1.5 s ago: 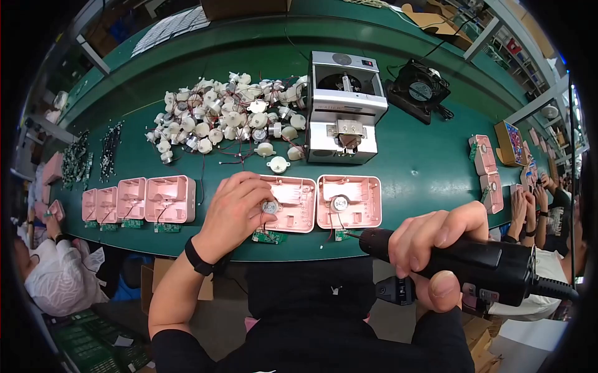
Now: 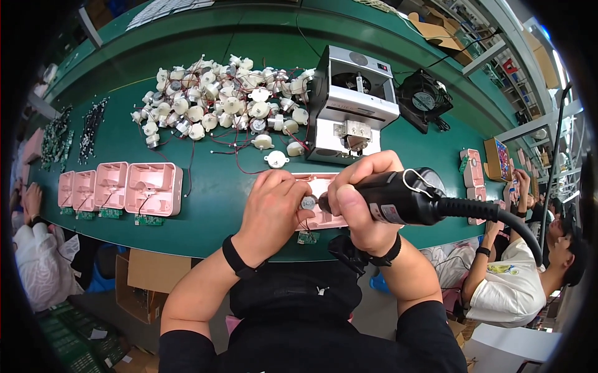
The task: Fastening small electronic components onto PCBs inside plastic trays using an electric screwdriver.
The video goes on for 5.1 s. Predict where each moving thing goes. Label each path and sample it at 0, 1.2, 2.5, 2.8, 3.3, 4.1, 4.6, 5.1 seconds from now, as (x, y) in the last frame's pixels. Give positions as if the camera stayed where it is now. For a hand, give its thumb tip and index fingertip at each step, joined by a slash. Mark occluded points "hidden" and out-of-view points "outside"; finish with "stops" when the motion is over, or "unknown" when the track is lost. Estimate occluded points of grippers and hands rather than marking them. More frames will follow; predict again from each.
black electric screwdriver: (388, 198) (418, 190) (453, 203) (414, 231) (455, 210) (423, 230) (431, 211) (431, 198)
pink plastic tray with PCB: (320, 200) (316, 201) (323, 201) (354, 205) (438, 184) (489, 164) stops
pink plastic tray with PCB: (365, 219) (365, 219) (365, 219) (397, 208) (464, 187) (496, 189) stops
pink plastic tray with PCB: (153, 188) (153, 188) (153, 188) (153, 188) (153, 188) (193, 199) (295, 212) (335, 209)
pink plastic tray with PCB: (111, 185) (111, 185) (111, 185) (111, 185) (111, 185) (137, 188) (220, 206) (264, 210)
small white and silver motor: (308, 202) (306, 204) (310, 204) (330, 208) (419, 184) (425, 168) stops
left hand: (309, 213)/(308, 193) (300, 229)/(289, 168) (279, 228)/(268, 188) (297, 242)/(286, 204) (383, 221)/(381, 179) (169, 202)/(153, 189) (262, 214)/(252, 211) (278, 169)/(273, 148)
right hand: (338, 193)/(356, 174) (397, 175)/(401, 154) (437, 196)/(445, 188) (401, 234)/(413, 225) (445, 206)/(444, 207) (409, 227)/(413, 205) (405, 201)/(414, 185) (418, 181)/(426, 175)

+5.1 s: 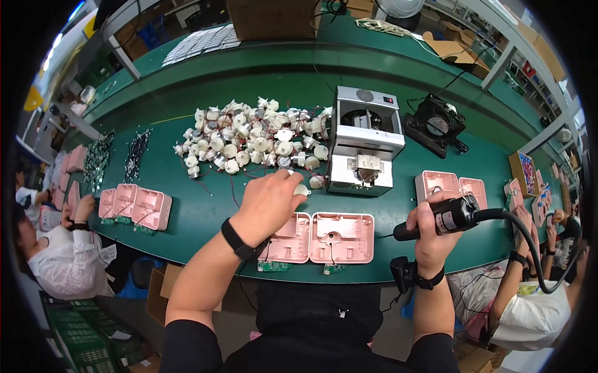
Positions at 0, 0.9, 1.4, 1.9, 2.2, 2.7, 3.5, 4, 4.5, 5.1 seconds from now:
black electric screwdriver: (437, 220) (441, 215) (442, 215) (443, 217) (443, 219) (454, 219) (438, 177) (409, 208) (393, 203) (440, 152)
small white and silver motor: (301, 190) (297, 218) (316, 251) (326, 251) (332, 243) (332, 238) (341, 226) stops
left hand: (301, 199)/(296, 181) (285, 217)/(304, 203) (313, 263)/(319, 234) (314, 261)/(322, 242) (327, 253)/(331, 236) (329, 247)/(332, 229) (340, 235)/(342, 217) stops

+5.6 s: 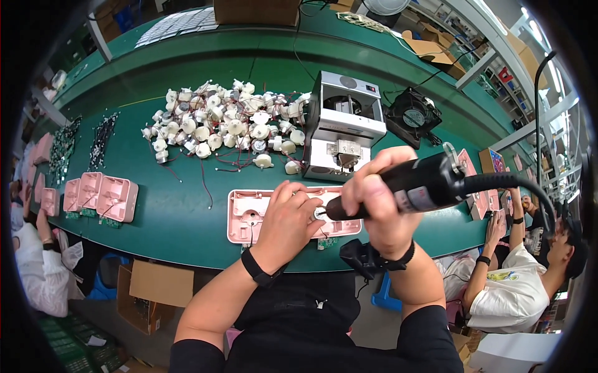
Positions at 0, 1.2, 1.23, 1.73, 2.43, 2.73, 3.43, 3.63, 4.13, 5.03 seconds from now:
black electric screwdriver: (400, 190) (413, 124) (412, 123) (461, 194) (457, 223) (452, 235) (453, 246) (453, 246) (375, 232) (447, 223)
small white and silver motor: (320, 214) (330, 210) (330, 211) (342, 209) stops
small white and silver motor: (263, 161) (263, 161) (263, 161) (263, 161) (209, 177) (203, 193) (213, 197) (192, 181) (292, 224) (263, 223)
left hand: (321, 222)/(320, 205) (334, 215)/(334, 195) (334, 216)/(334, 196) (261, 169)/(260, 153) (208, 180)/(213, 164) (193, 189)/(204, 178) (202, 193)/(218, 181) (179, 181)/(197, 166) (293, 244)/(284, 204) (267, 231)/(265, 213)
right hand: (367, 177)/(379, 165) (400, 100)/(403, 98) (401, 101)/(403, 99) (460, 174)/(460, 162) (457, 216)/(457, 193) (452, 237)/(451, 206) (451, 249)/(448, 216) (448, 251)/(447, 217) (335, 267)/(324, 192) (419, 239)/(407, 185)

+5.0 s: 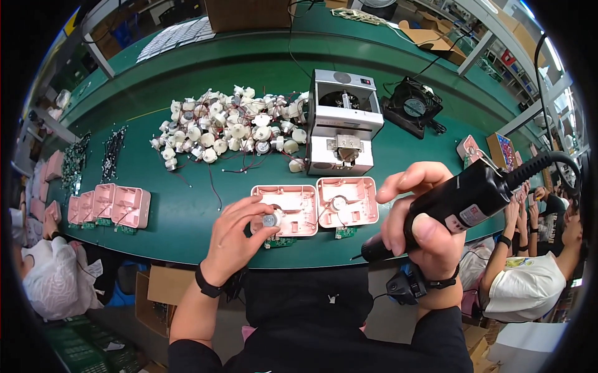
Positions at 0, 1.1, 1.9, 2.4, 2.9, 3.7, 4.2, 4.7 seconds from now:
black electric screwdriver: (441, 210) (322, 186) (428, 148) (416, 125) (397, 148) (353, 179) (345, 185) (453, 202)
pink plastic tray with PCB: (285, 211) (285, 211) (285, 211) (285, 211) (285, 211) (285, 211) (285, 211) (322, 209)
small white and silver motor: (269, 221) (275, 214) (288, 211) (313, 211) stops
left hand: (273, 229)/(270, 212) (282, 225)/(277, 204) (294, 222)/(289, 203) (316, 221)/(313, 203) (319, 222)/(315, 201) (316, 224)/(315, 198) (318, 221)/(313, 199) (303, 226)/(294, 194)
right hand: (410, 228)/(399, 173) (286, 189)/(302, 165) (423, 126)/(422, 114) (394, 94)/(394, 92) (373, 127)/(377, 121) (318, 177)/(330, 159) (303, 189)/(316, 171) (436, 192)/(441, 181)

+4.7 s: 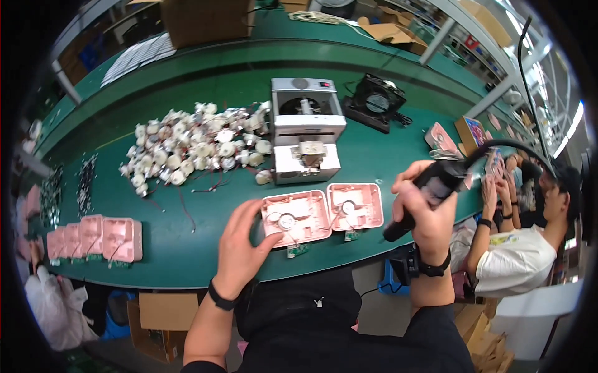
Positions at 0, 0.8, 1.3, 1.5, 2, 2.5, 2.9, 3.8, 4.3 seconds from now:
black electric screwdriver: (426, 196) (436, 202) (453, 185) (454, 199) (406, 211) (418, 209) (410, 196) (414, 189) (408, 187)
pink plastic tray with PCB: (355, 206) (424, 180) (440, 164) (432, 161) stops
pink plastic tray with PCB: (295, 217) (378, 187) (408, 161) (401, 159) stops
pink plastic tray with PCB: (121, 239) (121, 239) (121, 239) (121, 239) (124, 240) (198, 241) (293, 226) (311, 220) (311, 220)
pink plastic tray with PCB: (92, 235) (92, 235) (92, 235) (92, 235) (90, 234) (147, 246) (226, 231) (241, 232) (241, 232)
small white and silver motor: (349, 207) (415, 182) (434, 165) (428, 163) stops
small white and silver motor: (286, 221) (373, 188) (404, 162) (397, 160) stops
small white and silver motor: (142, 189) (142, 189) (142, 189) (142, 189) (142, 189) (142, 189) (142, 189) (143, 187) (168, 201)
left hand: (279, 236)/(266, 206) (358, 228)/(345, 195) (393, 205)/(385, 170) (331, 226)/(327, 203) (103, 243)/(98, 238) (170, 256)/(165, 254) (263, 240)/(254, 239) (148, 193)/(135, 188) (172, 210)/(165, 197)
right hand: (408, 188)/(412, 176) (423, 203)/(427, 204) (443, 179)/(446, 173) (450, 187)/(453, 180) (395, 207)/(396, 194) (395, 203)/(402, 188) (399, 182)/(404, 176) (412, 175)/(415, 170) (398, 173)/(402, 168)

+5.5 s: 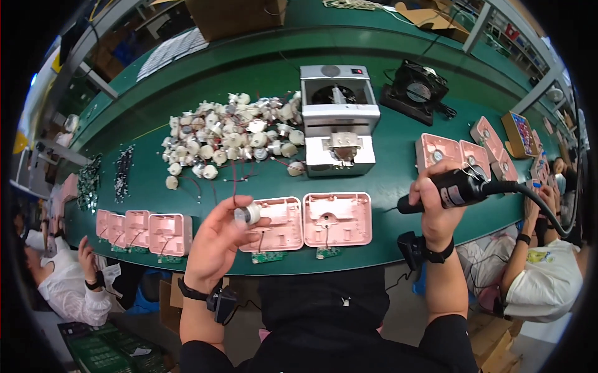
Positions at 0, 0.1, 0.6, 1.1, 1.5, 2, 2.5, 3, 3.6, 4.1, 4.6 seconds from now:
black electric screwdriver: (445, 192) (446, 192) (448, 197) (445, 190) (429, 110) (399, 93) (391, 90) (404, 209) (389, 194) (409, 107) (390, 198)
small white and silver motor: (247, 214) (267, 224) (328, 229) (329, 221) (331, 219) stops
left hand: (240, 221)/(247, 196) (268, 238)/(272, 206) (324, 242)/(328, 224) (325, 230)/(328, 212) (329, 228)/(330, 209) (332, 226)/(331, 207) (331, 226)/(334, 212) (331, 226)/(335, 210) (333, 227)/(335, 210) (336, 225)/(339, 210) (334, 224)/(331, 196)
right hand: (423, 181)/(432, 168) (421, 182)/(431, 169) (423, 188)/(434, 173) (424, 181)/(434, 168) (402, 83)/(403, 77) (369, 71)/(371, 72) (358, 69)/(363, 73) (368, 207)/(381, 182) (349, 194)/(363, 175) (383, 84)/(388, 78) (356, 191)/(369, 171)

